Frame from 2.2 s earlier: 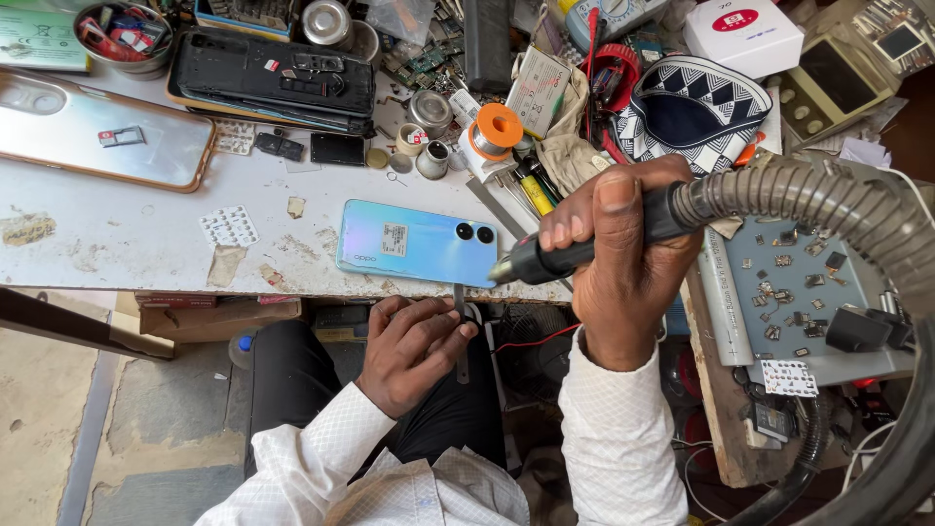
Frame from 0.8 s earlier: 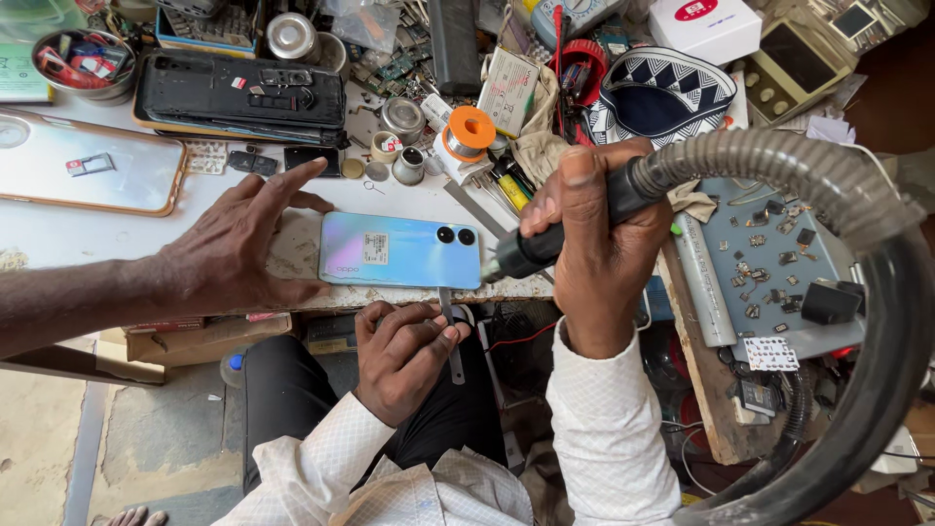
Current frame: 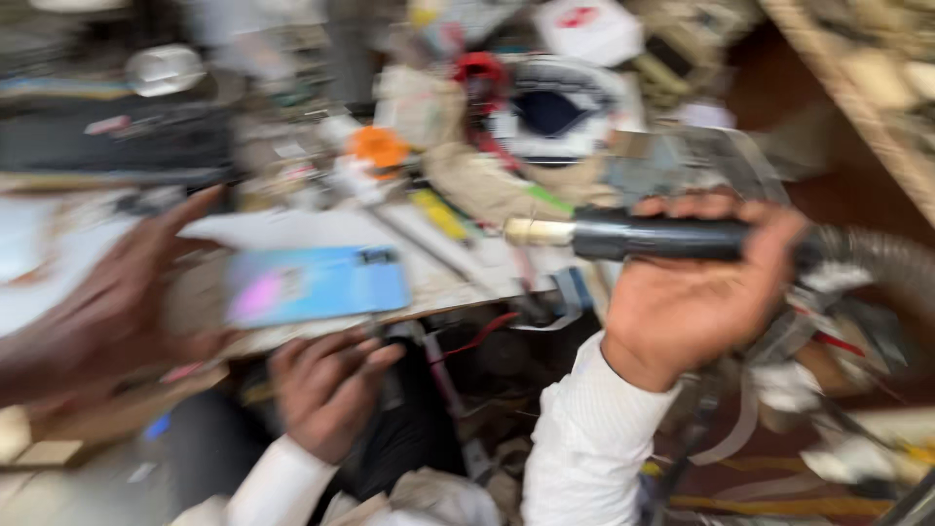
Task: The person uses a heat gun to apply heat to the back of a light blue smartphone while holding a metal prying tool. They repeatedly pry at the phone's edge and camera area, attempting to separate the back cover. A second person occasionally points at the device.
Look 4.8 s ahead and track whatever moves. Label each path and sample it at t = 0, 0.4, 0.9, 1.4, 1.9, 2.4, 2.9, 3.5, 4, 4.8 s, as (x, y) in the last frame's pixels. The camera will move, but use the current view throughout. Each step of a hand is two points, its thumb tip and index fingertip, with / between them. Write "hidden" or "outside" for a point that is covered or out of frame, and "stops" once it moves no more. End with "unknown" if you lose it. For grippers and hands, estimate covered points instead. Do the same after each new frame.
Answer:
light blue smartphone: (317, 285) (317, 285) (317, 285) (317, 285) (342, 266) (337, 261) (340, 261) (349, 257) (353, 259) (359, 264)
black heat gun with hose: (657, 237) (807, 279) (773, 270) (729, 277) stops
flat metal prying tool: (384, 365) (399, 366) (429, 385) (425, 341) (381, 282) (376, 278) (386, 266) (408, 258) (417, 258) (459, 274)
left hand: (384, 360)/(385, 350) (397, 374)/(399, 357) (395, 386)/(408, 333) (380, 315)/(410, 227) (348, 274)/(360, 183) (336, 261)/(344, 180) (347, 262)/(351, 186) (370, 253)/(370, 179) (376, 257)/(387, 186) (430, 268)/(436, 203)
right hand: (795, 225)/(745, 220) (855, 366)/(808, 330) (820, 351)/(767, 330) (430, 355)/(415, 350) (375, 283)/(377, 293) (378, 275)/(374, 282) (379, 271)/(378, 280) (406, 263)/(402, 270) (408, 265)/(406, 273) (449, 279)/(444, 284)

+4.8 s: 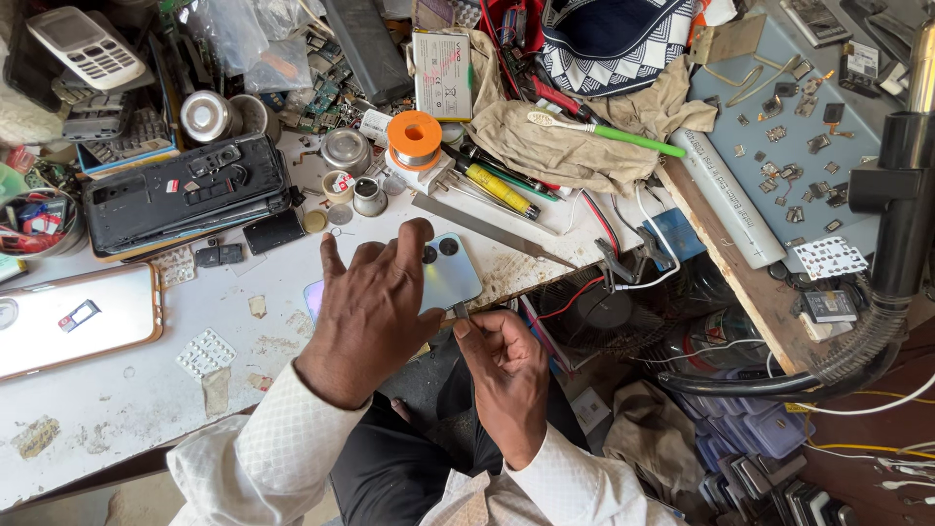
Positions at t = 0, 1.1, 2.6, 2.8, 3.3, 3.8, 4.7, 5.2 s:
light blue smartphone: (394, 286) (435, 285) (416, 297) (414, 296) (403, 300) (397, 299) stops
flat metal prying tool: (467, 327) (518, 330) (511, 339) (506, 336) (494, 340) (488, 340) (490, 329) (492, 323)
left hand: (437, 318)/(421, 240) (485, 299)/(490, 232) (476, 325)/(473, 256) (471, 323)/(468, 254) (459, 328)/(455, 262) (457, 327)/(448, 264) (451, 322)/(446, 261) (455, 317)/(453, 257)
right hand: (462, 327)/(460, 330) (509, 332)/(510, 343) (511, 337)/(498, 337) (509, 333)/(497, 334) (491, 342)/(486, 342) (481, 341)/(484, 337) (484, 332)/(483, 327) (492, 326)/(484, 324)

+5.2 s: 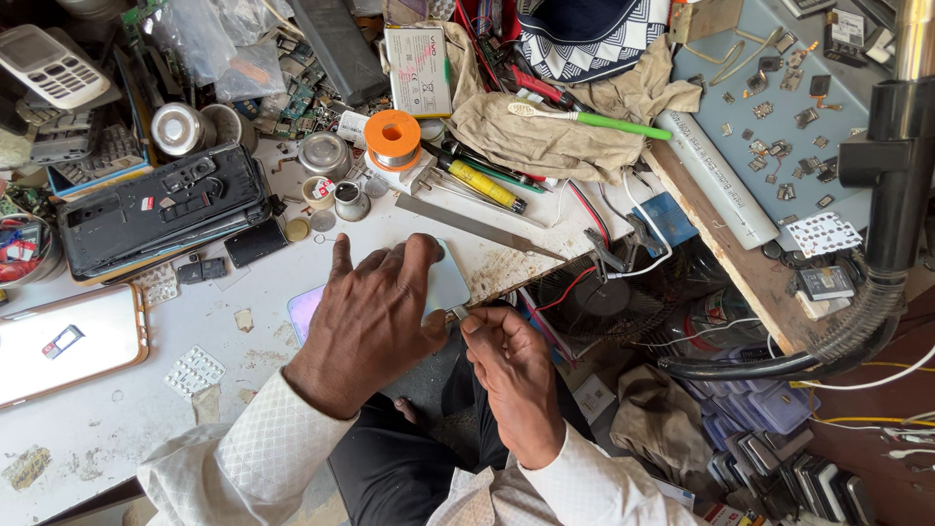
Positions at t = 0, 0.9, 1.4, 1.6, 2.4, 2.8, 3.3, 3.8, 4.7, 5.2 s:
black heat gun with hose: (896, 164) (896, 164) (896, 164) (896, 164) outside outside (681, 310) (582, 319) (546, 292) (539, 289)
flat metal prying tool: (467, 323) (473, 326) (488, 371) (491, 390) (512, 498) (498, 484) (491, 475) (471, 461) (447, 456) (437, 458)
left hand: (431, 319)/(423, 259) (432, 321)/(426, 262) (442, 322)/(440, 239) (438, 351)/(453, 311) (474, 471)/(486, 462) (474, 453)/(482, 451) (476, 450)/(474, 461) (465, 437)/(456, 445) (436, 447)/(434, 451) (432, 440)/(421, 457)
right hand: (470, 325)/(463, 324) (472, 328)/(466, 333) (494, 356)/(471, 364) (699, 322)/(641, 291) outside outside outside/(823, 394) (643, 413)/(592, 397) (535, 319)/(534, 341) (530, 295)/(529, 325)

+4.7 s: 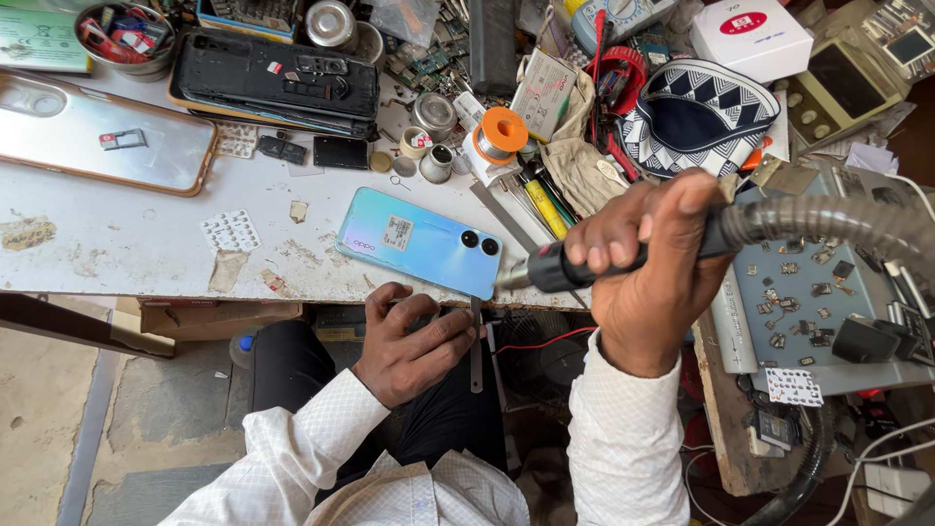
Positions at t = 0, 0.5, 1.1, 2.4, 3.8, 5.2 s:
light blue smartphone: (419, 243) (419, 243) (419, 243) (419, 243) (419, 243) (377, 259)
black heat gun with hose: (614, 253) (609, 252) (613, 230) (607, 188) outside (851, 365)
flat metal prying tool: (476, 345) (469, 343) (467, 342) (428, 330) (417, 385) (464, 355)
left hand: (469, 338)/(472, 335) (468, 331)/(461, 335) (464, 332)/(462, 334) (417, 327)/(425, 319) (389, 377)/(418, 362) (417, 328)/(482, 209)
right hand: (701, 196)/(653, 236) (699, 189)/(649, 231) (705, 158)/(651, 209) (652, 73)/(615, 133) outside (450, 359)/(446, 358)

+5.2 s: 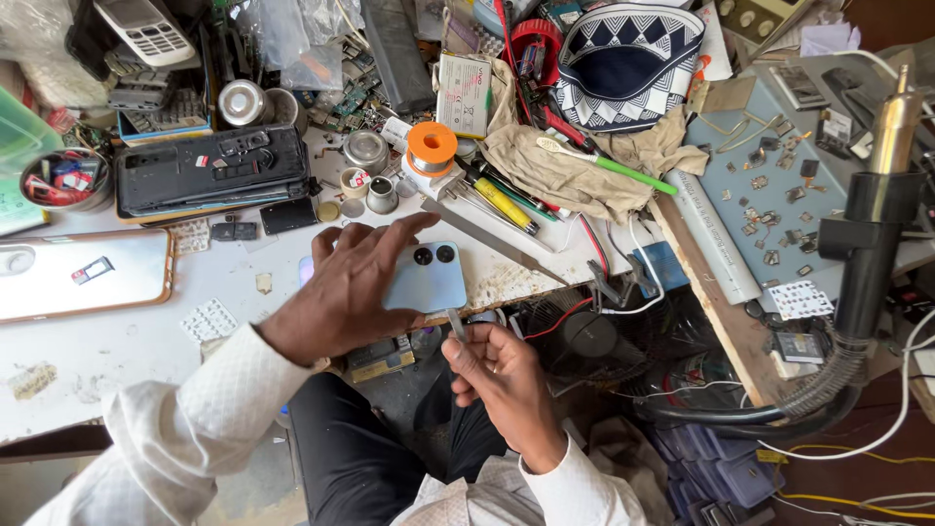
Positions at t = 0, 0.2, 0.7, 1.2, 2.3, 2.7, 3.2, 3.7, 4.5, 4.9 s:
light blue smartphone: (383, 282) (356, 266) (333, 251) (353, 251) (355, 256) (359, 258) (372, 269) (402, 331) (402, 367) (348, 347)
flat metal prying tool: (462, 339) (442, 319) (423, 302) (436, 297) (451, 302) (451, 307) (453, 319) (483, 380) (528, 419) (506, 375)
left hand: (412, 328)/(431, 214) (391, 314)/(405, 197) (372, 293)/(374, 190) (387, 292)/(384, 200) (381, 301)/(380, 212) (384, 304)/(388, 218) (403, 316)/(423, 226) (452, 376)/(462, 319) (456, 406)/(456, 354) (399, 375)/(402, 336)
right hand: (449, 346)/(449, 347) (429, 332)/(429, 331) (415, 305)/(414, 305) (436, 301)/(428, 303) (452, 304)/(441, 307) (456, 311)/(446, 319) (451, 321)/(447, 336) (480, 388)/(476, 394) (538, 443)/(512, 429) (508, 415)/(503, 372)

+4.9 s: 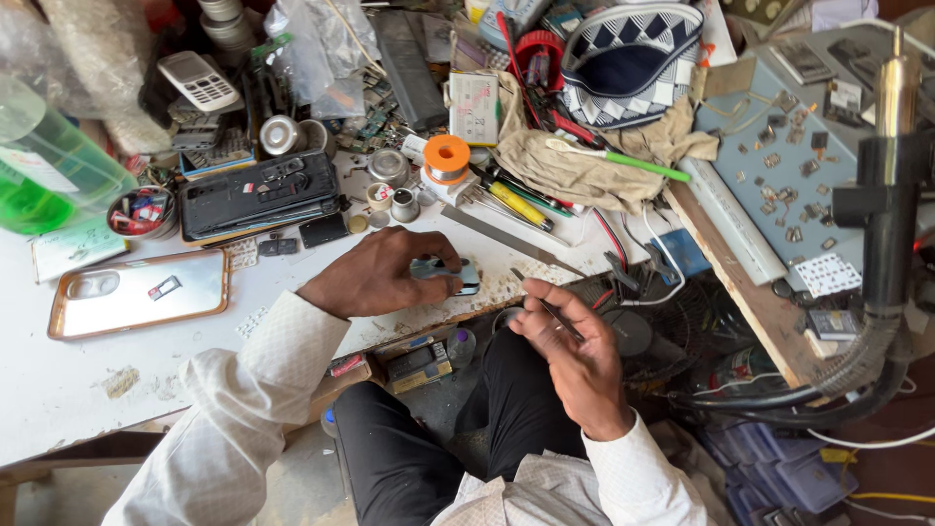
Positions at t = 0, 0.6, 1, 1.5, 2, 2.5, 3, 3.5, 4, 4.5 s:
light blue smartphone: (409, 279) (370, 278) (371, 271) (370, 266) (367, 263) (379, 239) (392, 220) (389, 216) (385, 210) (379, 196)
flat metal prying tool: (535, 295) (481, 273) (470, 273) (459, 267) (464, 268) (468, 262) (473, 239) (468, 232) (461, 224) (453, 211)
left hand: (450, 291)/(449, 270) (407, 290)/(411, 267) (407, 281)/(412, 261) (408, 276)/(413, 255) (409, 274)/(415, 249) (420, 270)/(424, 237) (431, 250)/(434, 220) (429, 247)/(432, 217) (424, 241)/(427, 213) (420, 227)/(421, 199)
right hand: (538, 325)/(532, 294) (491, 282)/(498, 272) (493, 276)/(485, 268) (483, 272)/(471, 263) (489, 281)/(468, 264) (471, 270)/(471, 251) (479, 250)/(478, 230) (474, 243)/(472, 223) (470, 234)/(466, 215) (460, 222)/(458, 200)

